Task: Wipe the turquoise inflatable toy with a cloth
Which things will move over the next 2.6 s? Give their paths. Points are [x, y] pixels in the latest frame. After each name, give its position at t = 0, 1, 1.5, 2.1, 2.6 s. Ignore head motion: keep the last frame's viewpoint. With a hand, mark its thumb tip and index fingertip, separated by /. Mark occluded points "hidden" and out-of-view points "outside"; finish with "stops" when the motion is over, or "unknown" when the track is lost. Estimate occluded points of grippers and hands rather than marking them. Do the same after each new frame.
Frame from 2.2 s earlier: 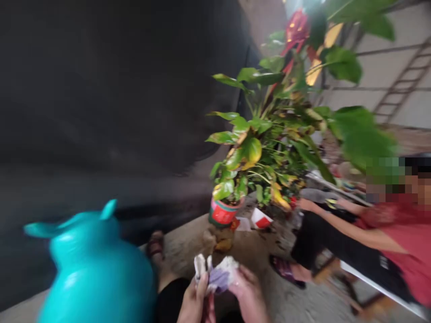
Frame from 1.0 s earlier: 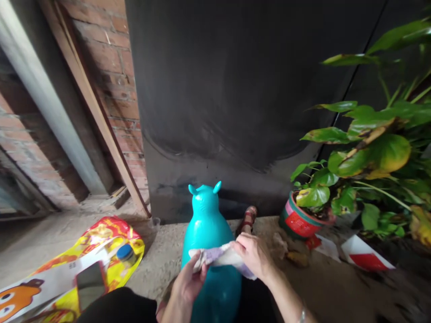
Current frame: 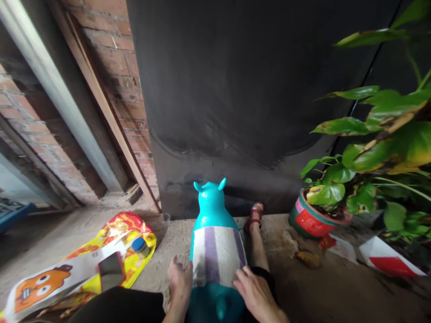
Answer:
white and purple striped cloth: [218, 256] [216, 237] [217, 261] [212, 229] [217, 257]
right hand: [238, 278]/[236, 273] [217, 244]/[222, 230] [218, 278]/[222, 252] [210, 235]/[213, 221] [218, 281]/[222, 260]

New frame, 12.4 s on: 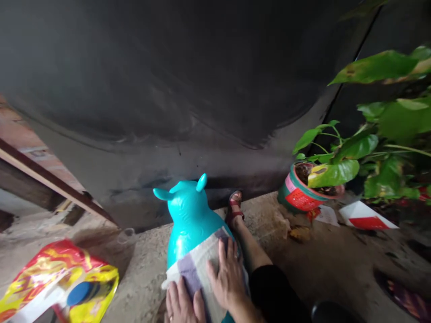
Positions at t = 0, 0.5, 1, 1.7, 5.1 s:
white and purple striped cloth: [201, 271] [202, 244] [212, 267] [208, 259] [201, 250]
left hand: [194, 292]/[179, 280] [205, 253]/[187, 241] [208, 294]/[199, 272] [206, 297]/[201, 277] unknown
right hand: [209, 262]/[220, 240] [215, 239]/[223, 227] [226, 283]/[236, 268] [217, 250]/[223, 232] [197, 257]/[201, 235]

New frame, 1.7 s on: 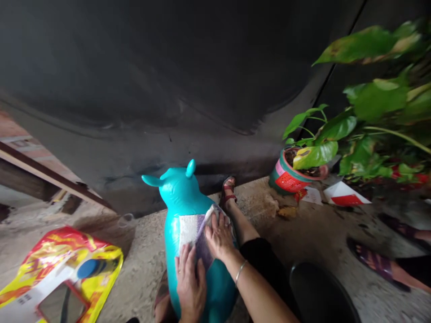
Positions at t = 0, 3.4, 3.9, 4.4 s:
white and purple striped cloth: [201, 235] [195, 229] [200, 257] [191, 238]
right hand: [209, 227]/[214, 213] [191, 234]/[194, 216] [190, 292]/[192, 257] [168, 248]/[175, 222]

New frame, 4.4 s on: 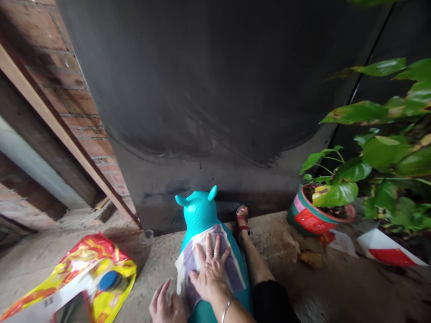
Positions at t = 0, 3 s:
white and purple striped cloth: [209, 263] [201, 273]
left hand: [173, 290]/[170, 281] [192, 265]/[191, 256]
right hand: [188, 269]/[197, 242] [235, 208]/[236, 208]

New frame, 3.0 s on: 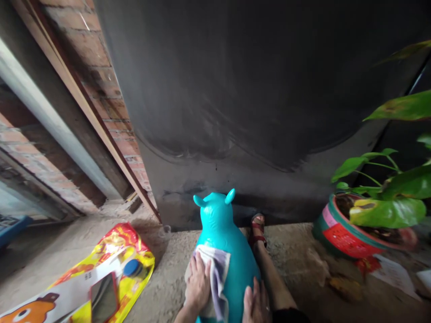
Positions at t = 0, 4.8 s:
white and purple striped cloth: [212, 276] [232, 254]
right hand: [251, 213]/[252, 213] [236, 235]/[232, 228]

